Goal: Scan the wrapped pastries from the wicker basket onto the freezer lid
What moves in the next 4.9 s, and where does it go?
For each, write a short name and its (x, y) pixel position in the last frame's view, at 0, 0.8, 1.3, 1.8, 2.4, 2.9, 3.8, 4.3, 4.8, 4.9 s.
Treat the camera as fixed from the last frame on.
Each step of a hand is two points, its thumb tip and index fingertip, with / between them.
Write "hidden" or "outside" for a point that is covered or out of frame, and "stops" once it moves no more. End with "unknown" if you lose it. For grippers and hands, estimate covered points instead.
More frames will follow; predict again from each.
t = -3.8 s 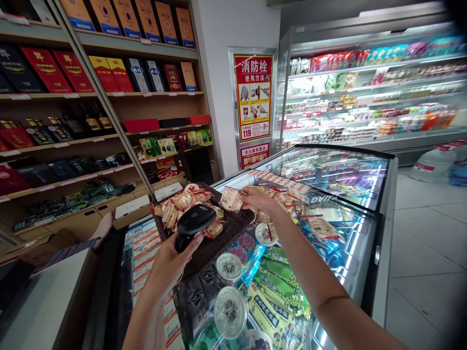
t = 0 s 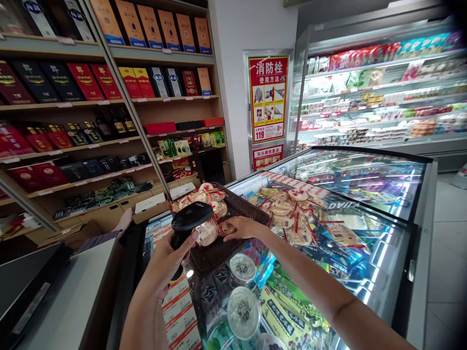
black handheld barcode scanner: (190, 220) (195, 220) (202, 224) (209, 220) (183, 219) (186, 220) (200, 220) (208, 219) (192, 218) (188, 219)
round pastry in red-edged wrapper: (226, 228) (230, 236) (243, 208) (249, 204) (264, 193) hidden hidden hidden hidden hidden
round pastry in red-edged wrapper: hidden hidden hidden hidden (214, 209) (215, 213) (241, 198) (251, 193) hidden hidden
left hand: (200, 233)/(193, 240) (205, 232)/(196, 242) (210, 237)/(203, 246) (220, 236)/(208, 244) (195, 229)/(186, 242) (197, 232)/(191, 239) (210, 232)/(202, 242) (218, 235)/(206, 243) (203, 231)/(194, 242) (199, 231)/(192, 241)
right hand: (223, 239)/(226, 226) (229, 232)/(230, 230) (243, 208)/(245, 199) (252, 199)/(252, 189) (264, 191)/(264, 186) (225, 222)/(215, 218) (254, 190)/(251, 189) (264, 186)/(261, 183) (281, 187)/(278, 187) (267, 192)/(265, 193)

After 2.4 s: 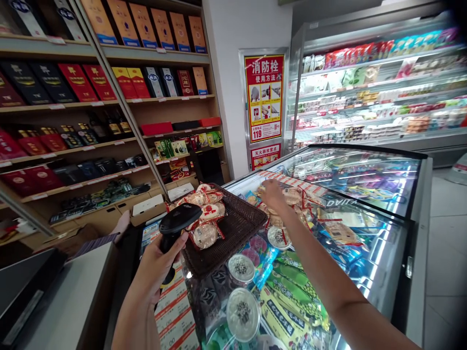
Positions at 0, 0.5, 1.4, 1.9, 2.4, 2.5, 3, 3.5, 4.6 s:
black handheld barcode scanner: (178, 222) (181, 222) (196, 222) (204, 221) (188, 221) (183, 221) (184, 224) (189, 225) (196, 222)
round pastry in red-edged wrapper: (210, 211) (211, 214) (239, 199) (248, 194) hidden hidden hidden hidden hidden
round pastry in red-edged wrapper: (205, 234) (205, 234) (205, 234) (205, 234) (205, 234) (205, 234) (203, 237) (226, 215) (295, 176)
left hand: (190, 231)/(182, 245) (193, 234)/(187, 241) (206, 235)/(198, 245) (214, 238)/(203, 245) (199, 233)/(191, 245) (195, 233)/(188, 244) (196, 235)/(189, 244) (201, 238)/(194, 245) (206, 235)/(196, 248)
right hand: (261, 191)/(262, 185) (222, 223)/(213, 219) (251, 190)/(248, 189) (261, 185)/(259, 183) (279, 186)/(276, 186) (264, 192)/(263, 193) (218, 235)/(216, 233) (237, 203)/(239, 207) (305, 175)/(303, 168)

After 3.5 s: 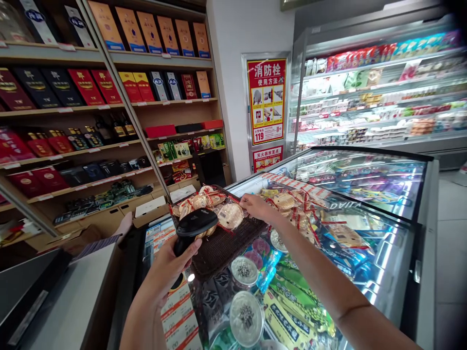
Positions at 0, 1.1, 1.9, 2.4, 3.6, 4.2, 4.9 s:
dark brown wicker basket: (221, 232) (221, 232) (221, 232) (222, 230) (227, 262) stops
round pastry in red-edged wrapper: (231, 216) (299, 178) (314, 204) (328, 229) stops
round pastry in red-edged wrapper: hidden hidden hidden hidden (224, 226) (226, 227) (238, 216)
left hand: (206, 238)/(198, 245) (211, 236)/(201, 248) (204, 236)/(197, 247) (199, 236)/(191, 247) (203, 237)/(190, 251) (206, 237)/(195, 247) (209, 238)/(201, 247)
right hand: (241, 205)/(242, 208) (309, 177)/(306, 170) (302, 185)/(305, 185) (220, 257)/(228, 257) (234, 236)/(234, 243) (238, 228)/(235, 231) (244, 206)/(241, 205)

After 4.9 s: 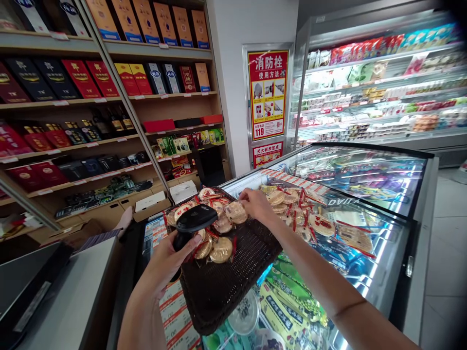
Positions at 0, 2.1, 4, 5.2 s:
round pastry in red-edged wrapper: (223, 223) (223, 223) (223, 223) (240, 217)
left hand: (205, 234)/(197, 242) (203, 233)/(197, 239) (199, 234)/(188, 246) (202, 235)/(194, 244)
right hand: (242, 202)/(239, 201) (226, 266)/(227, 247) unknown

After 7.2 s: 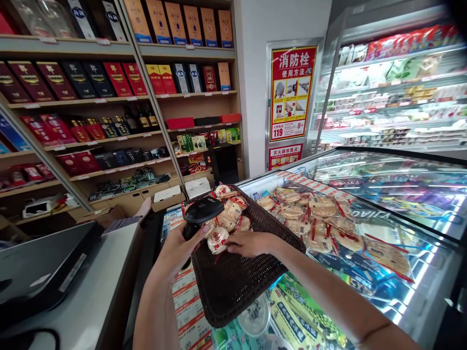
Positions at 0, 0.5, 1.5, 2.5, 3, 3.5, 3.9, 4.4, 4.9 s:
black handheld barcode scanner: (202, 213) (204, 213) (215, 213) stops
round pastry in red-edged wrapper: (217, 239) (218, 240) (248, 201) hidden hidden hidden hidden hidden hidden
round pastry in red-edged wrapper: (228, 218) (228, 218) (228, 218) (228, 218) (231, 224) (224, 236) (219, 244) (217, 238) (235, 223)
left hand: (213, 225)/(205, 232) (215, 225)/(207, 233) (226, 227)/(215, 233) (225, 225)/(215, 230) (223, 226)/(215, 229) (223, 226)/(214, 233) (225, 226)/(212, 237) (223, 227)/(212, 237) (223, 227)/(216, 231)
right hand: (228, 250)/(223, 248) (235, 250)/(222, 241) (260, 195)/(262, 197) (257, 205)/(259, 205) (237, 231)/(236, 225) (233, 240)/(229, 222) (240, 264)/(228, 259) (237, 255)/(220, 247) (241, 221)/(241, 216)

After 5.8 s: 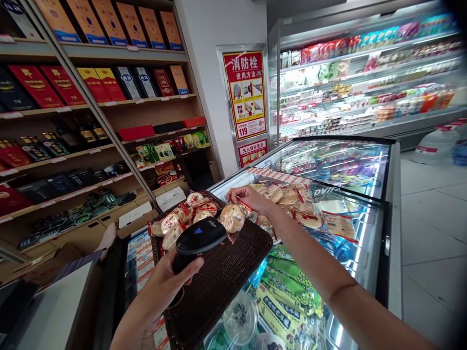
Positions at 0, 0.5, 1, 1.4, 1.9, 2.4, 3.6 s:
black handheld barcode scanner: (198, 240) (185, 236) (174, 237) (173, 237) (175, 237) (176, 238) (182, 240)
round pastry in red-edged wrapper: (232, 218) (270, 176) hidden hidden hidden hidden hidden
round pastry in red-edged wrapper: (216, 233) (216, 233) (216, 233) (215, 236) (217, 239) (226, 250) (251, 195)
left hand: (205, 256)/(198, 262) (189, 252)/(182, 269) (183, 249)/(177, 265) (184, 251)/(179, 260) (185, 251)/(179, 261) (185, 252)/(181, 261) (191, 254)/(184, 261)
right hand: (238, 206)/(238, 207) (282, 175)/(274, 173) (260, 188)/(256, 188) (225, 250)/(218, 238) (228, 254)/(221, 240) (230, 265)/(222, 236) (252, 198)/(250, 191)

